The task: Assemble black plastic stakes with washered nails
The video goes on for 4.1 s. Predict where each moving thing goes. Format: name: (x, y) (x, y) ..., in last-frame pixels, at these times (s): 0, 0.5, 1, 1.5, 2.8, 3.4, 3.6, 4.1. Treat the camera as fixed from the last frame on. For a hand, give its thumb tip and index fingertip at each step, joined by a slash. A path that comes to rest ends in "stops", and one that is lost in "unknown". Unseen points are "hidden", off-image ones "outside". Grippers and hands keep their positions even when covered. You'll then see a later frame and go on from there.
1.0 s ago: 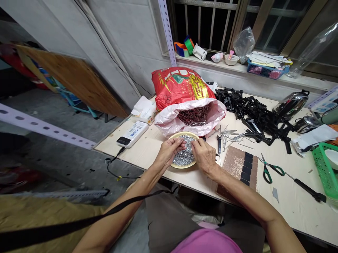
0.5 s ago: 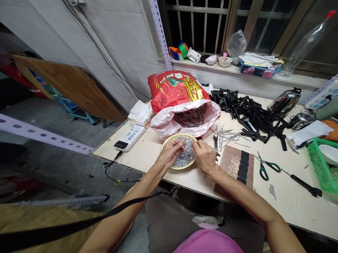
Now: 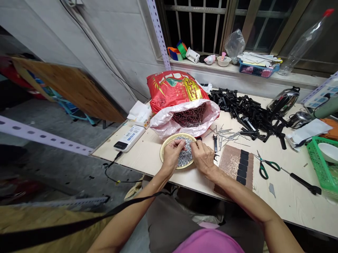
black plastic stake with nail: (204, 150) (202, 152) (199, 147) (212, 151) (265, 163) (263, 168) (262, 171) (261, 179)
left hand: (187, 140)/(184, 141) (186, 141)/(184, 141) (186, 142)/(185, 142) (194, 147)/(190, 148) (219, 183)/(224, 168) (217, 191)/(228, 172) (217, 191)/(228, 172) unknown
right hand: (192, 144)/(191, 147) (191, 145)/(190, 146) (192, 144)/(191, 149) (199, 148)/(199, 151) (252, 157)/(250, 159) (251, 166)/(249, 170) unknown

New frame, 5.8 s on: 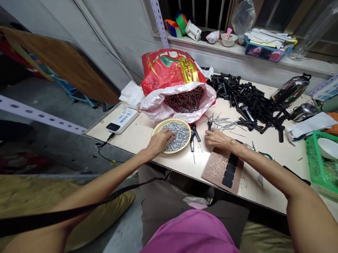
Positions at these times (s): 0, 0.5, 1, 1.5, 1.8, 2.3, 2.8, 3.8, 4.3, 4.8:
black plastic stake with nail: (210, 126) (213, 130) (217, 136) (223, 153) (217, 157) (213, 154) (214, 155) (213, 153) (215, 154) (220, 154)

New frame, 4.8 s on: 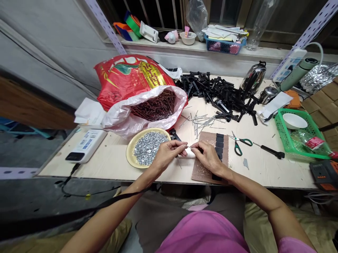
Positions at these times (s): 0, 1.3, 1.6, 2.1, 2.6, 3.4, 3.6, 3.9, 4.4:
black plastic stake with nail: (202, 150) (239, 141) (233, 173) (237, 152) (233, 163) (234, 179) (231, 226) hidden hidden
left hand: (189, 146)/(188, 146) (197, 174)/(202, 156) (194, 177)/(202, 158) (195, 178)/(203, 158) (195, 178)/(202, 158) (195, 179)/(201, 158) (197, 180)/(203, 158) (182, 155)/(185, 147) (156, 145)/(158, 146)
right hand: (192, 148)/(190, 150) (225, 135)/(224, 138) (220, 164)/(218, 169) (223, 156)/(222, 158) (223, 161)/(220, 164) (223, 179)/(221, 182) (207, 203)/(209, 207) (198, 191)/(195, 203) (185, 144)/(184, 147)

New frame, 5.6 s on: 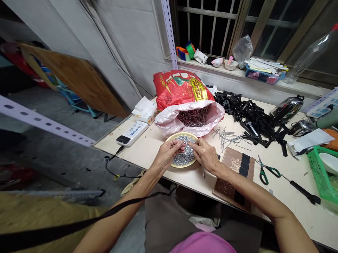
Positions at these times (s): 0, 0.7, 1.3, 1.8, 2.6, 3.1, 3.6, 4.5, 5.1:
black plastic stake with nail: (205, 150) (209, 150) (210, 151) (209, 151) (218, 154) (215, 154) (222, 155) (263, 203) (265, 186)
left hand: (185, 143)/(182, 143) (190, 143)/(185, 143) (193, 144)/(190, 145) (193, 145)/(189, 145) (204, 147)/(198, 148) (209, 148)/(202, 149) (210, 145)/(206, 147) (215, 198)/(228, 178) (216, 198)/(226, 178)
right hand: (195, 150)/(186, 144) (196, 146)/(192, 146) (196, 145)/(196, 150) (195, 147)/(195, 149) (204, 150)/(202, 149) (207, 152)/(205, 153) (214, 152)/(210, 150) (249, 193)/(243, 195) (253, 180)/(247, 179)

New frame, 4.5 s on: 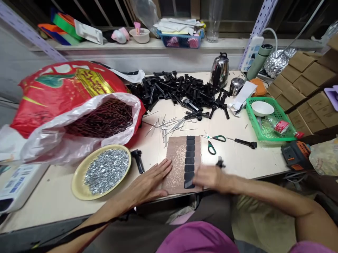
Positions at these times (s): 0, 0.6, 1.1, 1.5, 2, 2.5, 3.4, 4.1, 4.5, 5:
black plastic stake with nail: (210, 171) (210, 154) (208, 178) (183, 209) hidden hidden hidden hidden hidden hidden
black plastic stake with nail: (139, 162) (139, 162) (139, 162) (139, 162) (139, 162) (145, 152) (131, 151) (133, 150) (91, 148) (128, 155)
left hand: (166, 193)/(174, 166) (167, 193)/(174, 167) (168, 193)/(175, 166) (126, 165)/(135, 159) (99, 169)/(109, 166) (101, 163)/(105, 167) (76, 161)/(88, 160) (71, 161)/(81, 158) (22, 160)/(33, 162) (82, 162)/(92, 163)
right hand: (194, 171)/(193, 174) (196, 156)/(193, 157) (193, 180)/(189, 183) (172, 197)/(175, 207) (145, 169)/(137, 176) (141, 169)/(145, 168) (109, 158)/(98, 157) (109, 156)/(106, 156) (57, 161)/(61, 158) (114, 157)/(116, 162)

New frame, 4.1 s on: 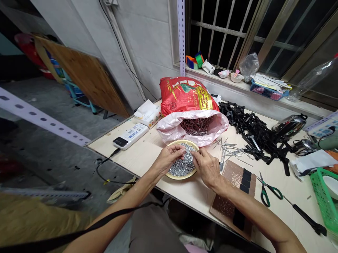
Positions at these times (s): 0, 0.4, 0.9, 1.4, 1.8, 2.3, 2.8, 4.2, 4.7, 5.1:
black plastic stake with nail: (208, 161) (194, 147) (203, 163) (206, 165) (208, 165) (207, 164) (207, 162) (271, 190) (266, 190) (263, 188)
left hand: (188, 151)/(184, 150) (176, 140)/(171, 140) (192, 156)/(187, 157) (194, 156)/(189, 157) (193, 157)/(189, 158) (191, 156)/(185, 158) (190, 155)/(185, 156) (214, 198)/(218, 189) (216, 218)/(231, 187) (215, 218)/(231, 186)
right hand: (194, 157)/(190, 154) (182, 147)/(180, 145) (196, 160)/(194, 163) (197, 159)/(195, 163) (197, 159)/(195, 163) (195, 159)/(193, 162) (194, 158)/(192, 158) (259, 180)/(255, 179) (256, 183)/(253, 183) (255, 180)/(253, 181)

